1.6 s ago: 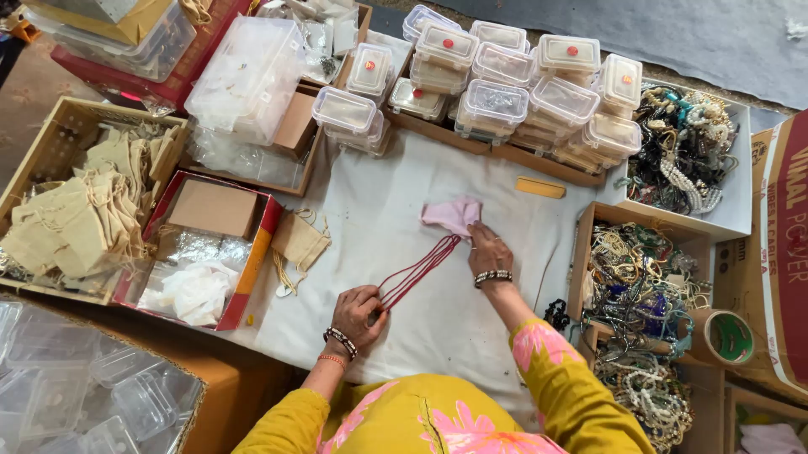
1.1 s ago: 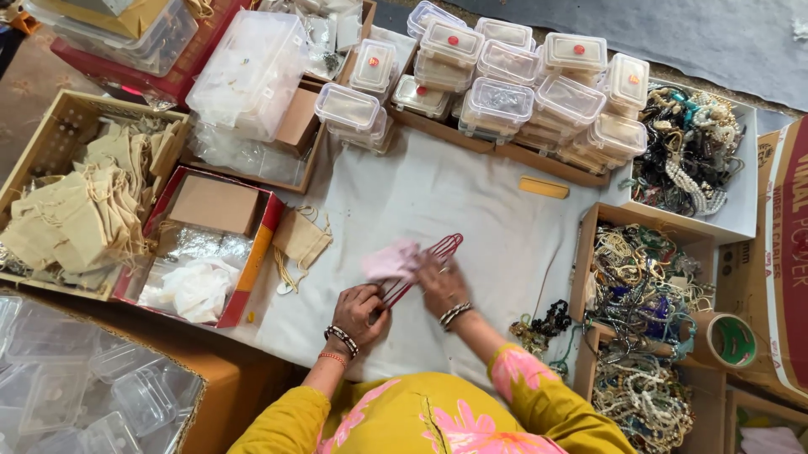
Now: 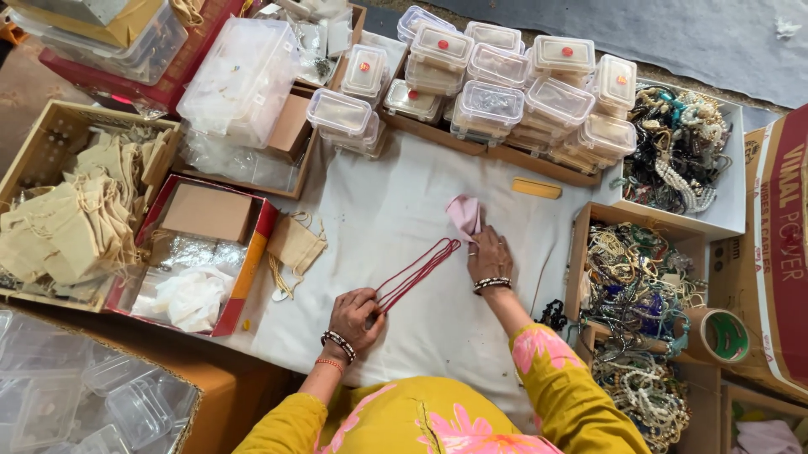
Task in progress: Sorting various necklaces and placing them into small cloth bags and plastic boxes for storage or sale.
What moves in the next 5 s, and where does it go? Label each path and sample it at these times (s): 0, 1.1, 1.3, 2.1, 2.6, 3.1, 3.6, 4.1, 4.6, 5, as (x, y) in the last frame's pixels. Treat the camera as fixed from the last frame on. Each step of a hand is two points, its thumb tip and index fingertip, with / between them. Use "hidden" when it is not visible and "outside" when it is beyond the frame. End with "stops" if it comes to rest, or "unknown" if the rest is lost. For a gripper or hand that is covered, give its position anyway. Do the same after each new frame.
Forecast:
pink wiping cloth: (465, 216) (438, 271) (395, 289) (461, 231) (435, 236) (374, 273) (496, 216) (519, 244) stops
red bead necklace: (417, 274) (413, 277) (429, 264) (416, 274) (410, 278) (423, 267) (419, 272) (430, 269) (405, 302) (414, 290)
left hand: (381, 316)/(377, 311) (380, 316)/(375, 310) (382, 317)/(377, 308) (380, 315)/(375, 310) (379, 315)/(375, 311) (380, 314)/(376, 308) (382, 312)/(377, 307) (411, 293)/(406, 290) (383, 265)/(388, 273) (412, 278)/(409, 279)
right hand: (472, 245)/(473, 239) (446, 256)/(457, 263) (391, 283)/(407, 282) (459, 244)/(453, 228) (452, 265)/(429, 243) (404, 307)/(378, 289) (499, 248)/(492, 230) (428, 285)/(431, 260) (413, 297)/(400, 296) (403, 305)/(396, 299)

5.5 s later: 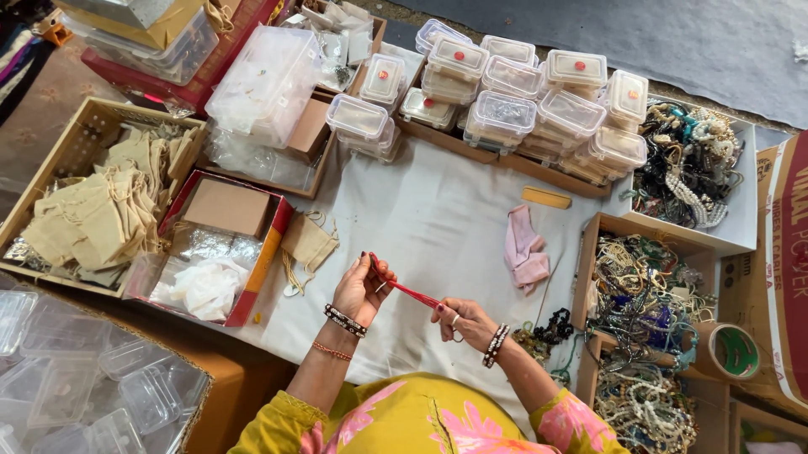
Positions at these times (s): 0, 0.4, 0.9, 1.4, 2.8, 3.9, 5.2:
red bead necklace: (409, 291) (412, 304) (417, 329) (401, 307) (447, 309) hidden (387, 326)
left hand: (364, 252)/(374, 263) (369, 257)/(374, 269) (420, 290)/(441, 296) (403, 275)/(419, 279) (412, 281)/(432, 284) (405, 316)/(411, 315) (361, 294)/(374, 291)
right hand: (441, 306)/(436, 322) (454, 301)/(445, 310) (414, 315)/(405, 309) (414, 320)/(402, 301) (450, 281)/(444, 281) (418, 286)/(385, 297) (394, 303)/(383, 296)

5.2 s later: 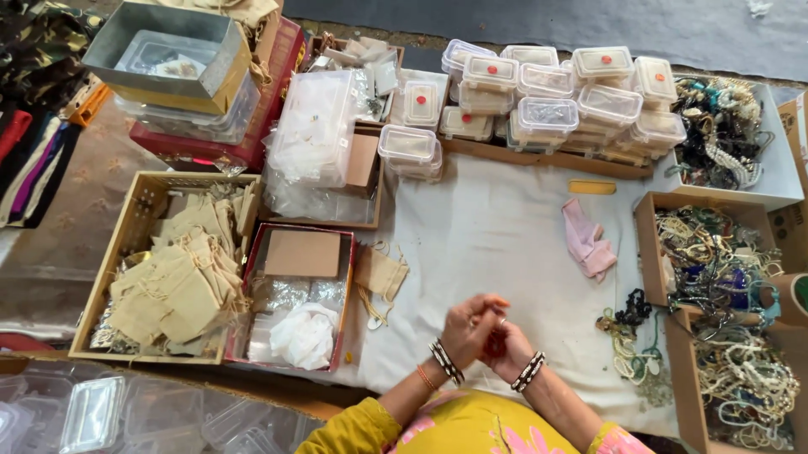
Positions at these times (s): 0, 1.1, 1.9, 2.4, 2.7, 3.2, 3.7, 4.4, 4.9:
red bead necklace: (496, 340) (560, 345) (565, 332) (564, 335) (568, 319) (550, 314) (556, 312) stops
beige drawstring pouch: (381, 274) (540, 325) (540, 307) (540, 306) (541, 301) (540, 294) (549, 294) stops
left hand: (492, 312)/(504, 306) (540, 318)/(537, 321) (543, 313)/(538, 315) (547, 318)/(550, 316) (550, 324)/(545, 318) (551, 317)/(550, 304) (559, 318)/(558, 302) (559, 312)/(557, 293) (565, 314)/(563, 295)
right hand: (496, 316)/(482, 311) (561, 318)/(549, 324) (559, 311)/(553, 313) (557, 315)/(550, 314) (571, 300)/(558, 296) (561, 316)/(548, 294) (562, 311)/(562, 297) (560, 310)/(567, 275) (556, 309)/(554, 302)

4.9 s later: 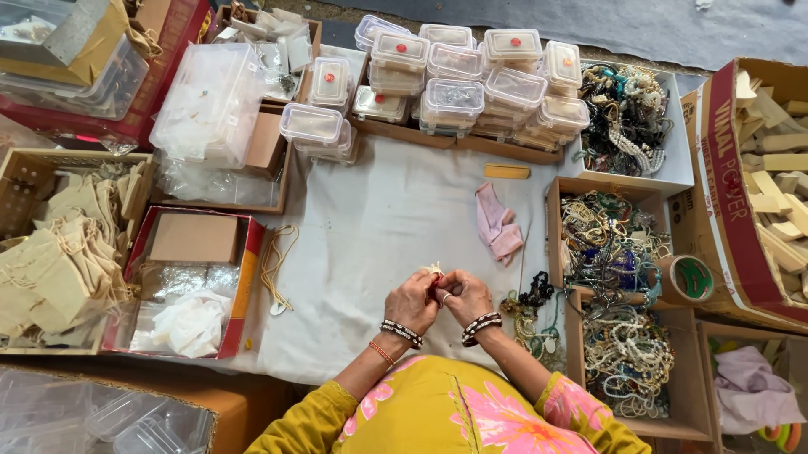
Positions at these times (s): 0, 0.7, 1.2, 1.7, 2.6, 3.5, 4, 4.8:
beige drawstring pouch: (434, 275) (436, 292) (427, 306) (441, 288) (437, 307) (438, 274) (433, 283) (439, 292)
left hand: (436, 296)/(437, 277) (419, 281)/(430, 268) (417, 295)/(443, 289) (424, 280)/(421, 256) (429, 285)/(433, 284) (436, 288)/(439, 283) (426, 287)/(423, 273) (431, 294)/(435, 284)
right hand: (437, 291)/(437, 284) (460, 275)/(460, 262) (444, 304)/(435, 288) (458, 279)/(452, 276) (452, 291)/(444, 290) (448, 282)/(439, 283) (447, 290)/(447, 286) (462, 276)/(461, 271)

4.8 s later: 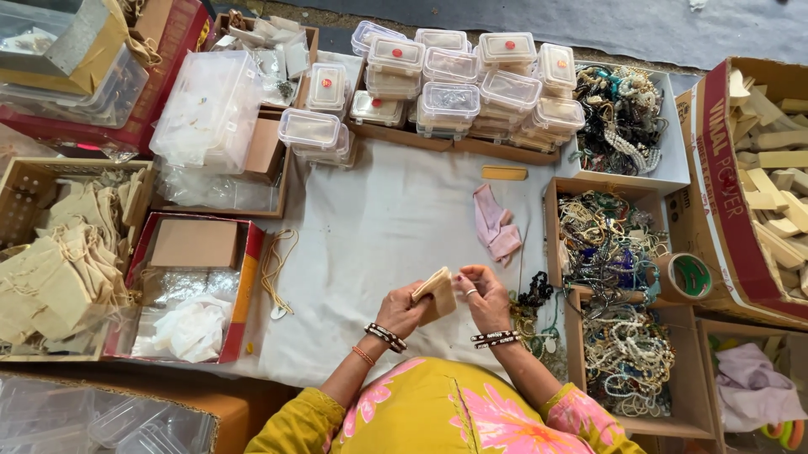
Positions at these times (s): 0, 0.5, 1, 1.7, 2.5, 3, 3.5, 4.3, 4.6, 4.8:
beige drawstring pouch: (437, 295) (440, 275) (437, 267) stops
clear hinged plastic box: hidden hidden hidden hidden outside outside outside (349, 284) (406, 290) (413, 288)
left hand: (429, 298)/(432, 288) (406, 289)/(407, 283) (415, 286)/(415, 259) (444, 302)/(444, 265) (199, 297)/(140, 302) unknown
right hand: (459, 279)/(458, 274) (448, 288)/(453, 284) (470, 303)/(468, 282) (471, 307)/(469, 283) (475, 306)/(472, 280) (474, 306)/(471, 280) (473, 306)/(470, 280) (447, 305)/(459, 263) (434, 304)/(446, 255) (443, 293)/(450, 253)

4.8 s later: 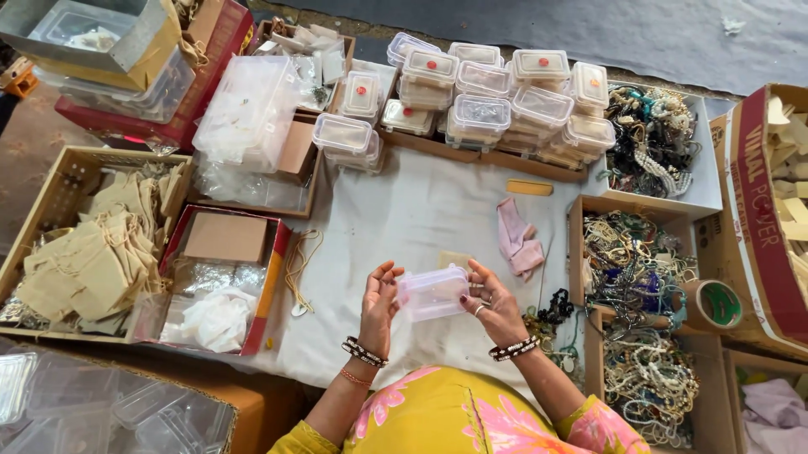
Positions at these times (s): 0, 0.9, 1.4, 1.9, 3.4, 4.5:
beige drawstring pouch: (454, 267) (454, 267) (452, 277) (455, 264) (426, 299) (429, 309)
clear hinged plastic box: (433, 293) (440, 307) (407, 314) (385, 301) (427, 294) (430, 299)
left hand: (394, 283)/(392, 264) (419, 321)/(418, 273) (391, 316)/(394, 286) (377, 310)/(368, 275) (411, 299)/(417, 277) (411, 295)/(413, 265)
right hand: (462, 301)/(470, 262) (493, 277)/(476, 285) (456, 285)/(451, 278) (465, 277)/(469, 276) (428, 327)/(417, 306) (449, 299)/(451, 285)

